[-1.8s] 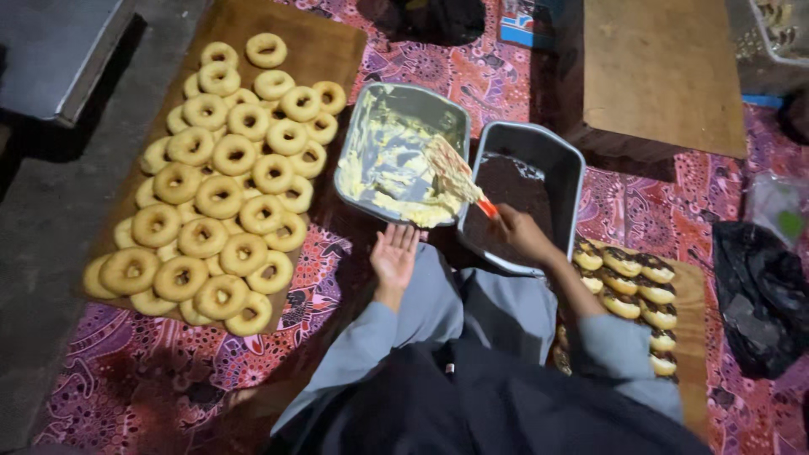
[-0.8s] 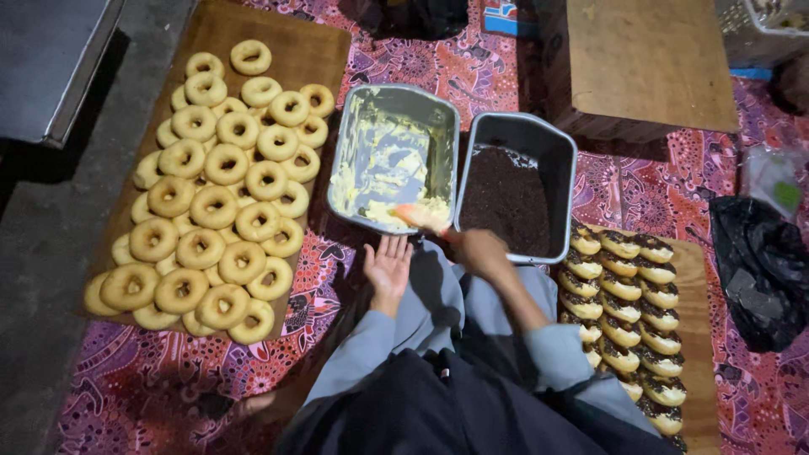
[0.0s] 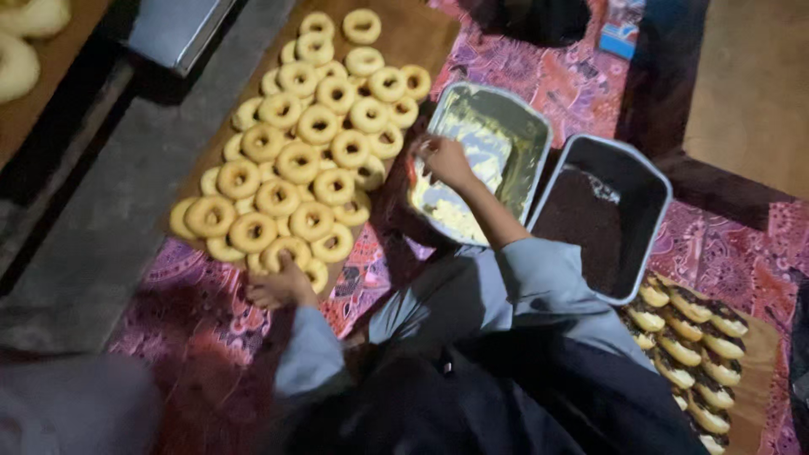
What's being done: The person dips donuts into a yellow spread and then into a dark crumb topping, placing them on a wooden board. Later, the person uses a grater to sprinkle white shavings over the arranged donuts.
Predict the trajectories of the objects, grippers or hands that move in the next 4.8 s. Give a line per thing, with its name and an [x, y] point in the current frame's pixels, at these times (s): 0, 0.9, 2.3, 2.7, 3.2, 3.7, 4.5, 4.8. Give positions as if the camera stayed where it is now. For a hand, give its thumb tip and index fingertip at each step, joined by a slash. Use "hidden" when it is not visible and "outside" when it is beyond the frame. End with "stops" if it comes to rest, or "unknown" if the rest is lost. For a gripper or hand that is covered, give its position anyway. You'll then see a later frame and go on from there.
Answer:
ring donut: [311, 221] [469, 261] [512, 251] [500, 267] [537, 259] outside outside outside
ring donut: [286, 255] [459, 267] [482, 253] [512, 249] [496, 289] [518, 302] [585, 386] [590, 259]
left hand: [285, 257]/[253, 278] [432, 263]/[425, 256] [425, 242]/[446, 236] [447, 245]/[467, 241] [435, 282]/[457, 283] [450, 262]/[470, 263] [522, 333]/[528, 339] [449, 266]/[456, 270]
right hand: [413, 151]/[415, 148] [464, 278]/[473, 260] [494, 282]/[494, 264] [499, 298]/[506, 267] [540, 272]/[541, 259] outside [575, 385]/[554, 366] [549, 262]/[554, 251]

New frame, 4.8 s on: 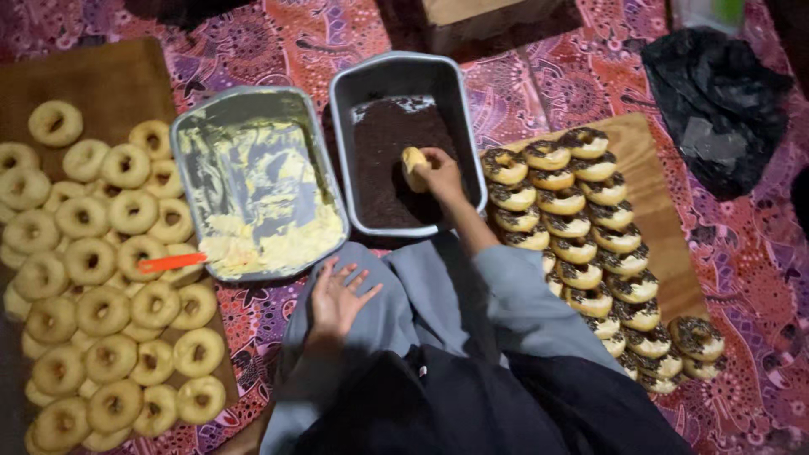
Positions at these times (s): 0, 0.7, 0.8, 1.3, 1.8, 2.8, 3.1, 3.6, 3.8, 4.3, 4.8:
ring donut: [415, 168] [592, 256] [658, 289] [702, 317] [678, 307] stops
ring donut: [198, 353] [198, 353] [198, 353] [198, 353] [198, 353] [298, 306] [294, 246] [265, 289] [300, 221] [306, 260] [404, 184]
ring donut: [201, 399] hidden hidden hidden [214, 391] [286, 334] [288, 298] [284, 296] [292, 284] [310, 271] [351, 270]
left hand: [327, 266]/[338, 261] [325, 256]/[343, 258] [330, 249]/[346, 252] [306, 279]/[321, 280] [191, 387]/[198, 390] [276, 314]/[288, 294] [276, 299]/[293, 282] [275, 290]/[287, 267] [283, 291]/[292, 267] [289, 262]/[309, 241] [326, 272]/[349, 253]
right hand: [411, 175]/[409, 159] [607, 260]/[591, 250] [675, 302]/[669, 289] [726, 329]/[729, 326] [629, 237]/[628, 227] [326, 318]/[314, 291] [304, 251]/[297, 238] [294, 283]/[280, 267] [307, 243]/[302, 231] [346, 286]/[322, 257] [415, 188]/[413, 178]

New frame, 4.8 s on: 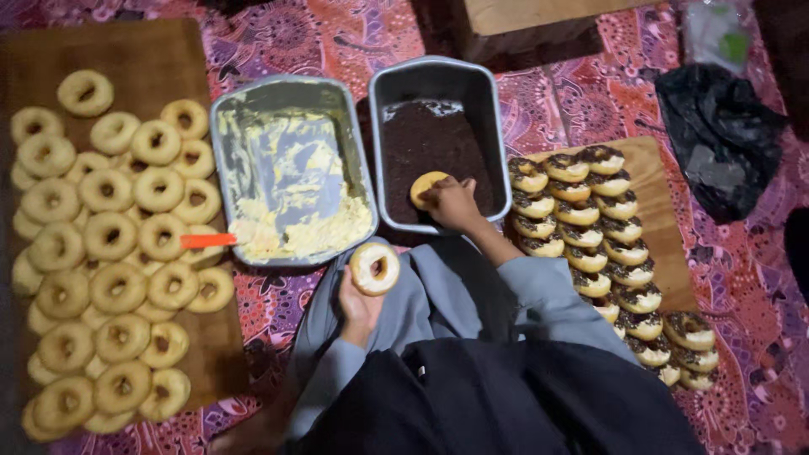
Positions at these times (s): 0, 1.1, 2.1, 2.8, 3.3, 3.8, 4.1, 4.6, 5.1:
ring donut: [431, 190] [673, 313] stops
ring donut: [374, 268] [420, 275] [552, 224] [666, 284] [646, 285] stops
ring donut: [173, 286] [173, 286] [173, 286] [173, 286] [163, 270] [299, 270] [267, 297] [302, 231] [274, 268]
ring donut: [209, 289] [209, 289] [209, 289] [209, 289] [199, 275] [316, 317] [292, 311] [284, 290] [287, 288]
left hand: [345, 268]/[369, 252] [377, 257]/[405, 255] [295, 263]/[309, 264] [205, 301]/[212, 297] [163, 276]/[176, 261] [301, 294]/[306, 285] [286, 296]/[295, 281] [269, 291]/[289, 269] [279, 291]/[298, 265]
right hand: [439, 195]/[438, 186] [607, 272]/[592, 262] [573, 229]/[563, 218] [702, 288]/[713, 287] [597, 234]/[602, 221] [333, 262]/[327, 249] [326, 300]/[306, 277] [323, 234]/[314, 222] [313, 266]/[297, 254]

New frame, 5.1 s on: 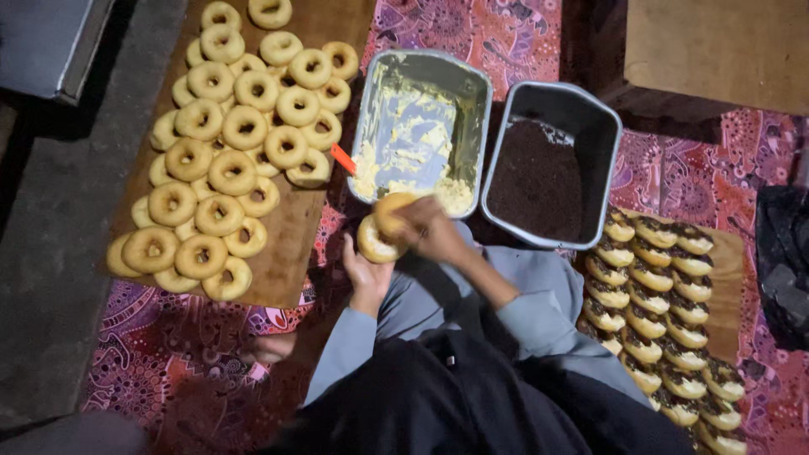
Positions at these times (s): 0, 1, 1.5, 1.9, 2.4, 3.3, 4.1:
ring donut: [397, 215] [526, 199] [564, 251] [728, 411] [711, 390] stops
ring donut: [378, 240] [426, 247] [421, 256] [424, 243] [437, 267] [532, 226] [701, 353]
left hand: [349, 242]/[373, 227] [400, 234]/[425, 229] [393, 242]/[416, 237] [396, 227]/[420, 222] [414, 246]/[441, 251] [430, 234]/[455, 240] [329, 263]/[348, 255]
right hand: [403, 232]/[397, 215] [516, 212]/[523, 194] [579, 266]/[570, 247] [732, 424]/[752, 430] [680, 380]/[688, 375] [544, 233]/[537, 221] [739, 365]/[742, 361]

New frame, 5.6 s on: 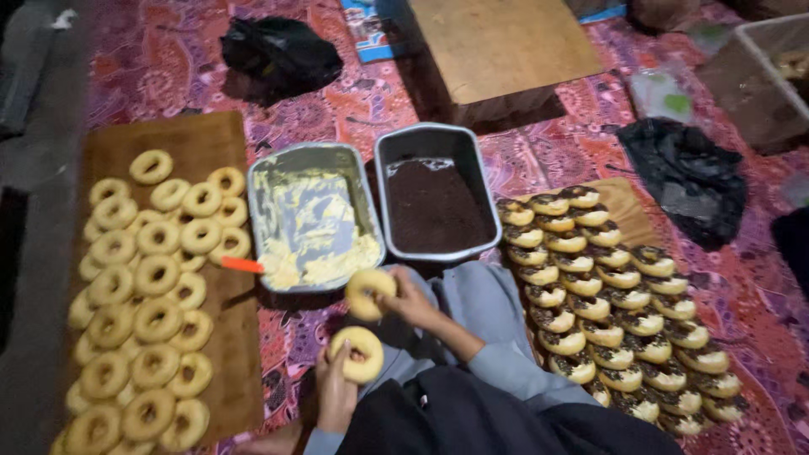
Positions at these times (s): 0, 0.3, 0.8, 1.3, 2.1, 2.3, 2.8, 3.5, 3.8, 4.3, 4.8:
ring donut: [370, 293] [342, 302] [321, 291] [323, 279] [395, 264] [418, 244] [434, 240] [635, 267] [661, 269] [649, 263] [649, 263]
ring donut: [355, 354] [342, 329] [328, 305] [333, 312] [377, 268] [390, 276] [405, 311] [382, 310] [383, 302] [437, 304] [437, 247]
left hand: [346, 343]/[337, 335] [313, 320]/[332, 304] [305, 306]/[324, 285] [309, 317]/[324, 296] [365, 272]/[375, 256] [365, 280]/[385, 264] [379, 315]/[396, 302] [347, 312]/[367, 299] [346, 304]/[367, 292] [409, 296]/[427, 298] [380, 302]/[398, 298]
right hand: [378, 296]/[380, 279] [349, 316]/[346, 294] [347, 299]/[332, 288] [338, 299]/[328, 286] [395, 276]/[399, 256] [406, 267]/[410, 241] [436, 249]/[432, 238] [655, 283]/[655, 272] [687, 279]/[692, 273] [456, 284]/[436, 284] [442, 249]/[438, 244]

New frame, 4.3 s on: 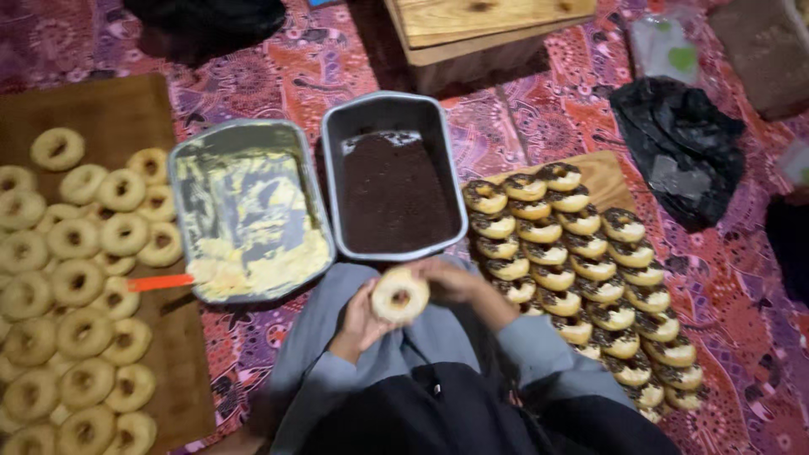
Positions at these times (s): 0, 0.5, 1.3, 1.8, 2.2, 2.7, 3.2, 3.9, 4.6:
ring donut: [399, 294] [400, 226] [617, 184] hidden hidden hidden hidden hidden hidden
ring donut: [124, 234] [124, 234] [124, 234] [124, 234] [111, 247] [276, 384] [300, 322] [260, 242] [211, 362]
ring donut: [159, 244] [159, 244] [159, 244] [159, 244] [152, 255] [300, 418] [293, 372] [258, 329] [263, 339]
left hand: [371, 282]/[391, 282] [339, 295]/[359, 288] [174, 384]/[201, 363] [155, 263]/[170, 257] [144, 232]/[154, 238] [326, 371]/[298, 353] [307, 340]/[301, 321] [328, 300]/[303, 299] [273, 317]/[287, 292]
right hand: [419, 268]/[398, 268] [404, 225]/[399, 219] [636, 167]/[641, 159] [589, 152]/[594, 142] [547, 175]/[553, 158] [324, 340]/[311, 324] [341, 303]/[337, 273] [311, 212]/[302, 203] [297, 316]/[281, 309]

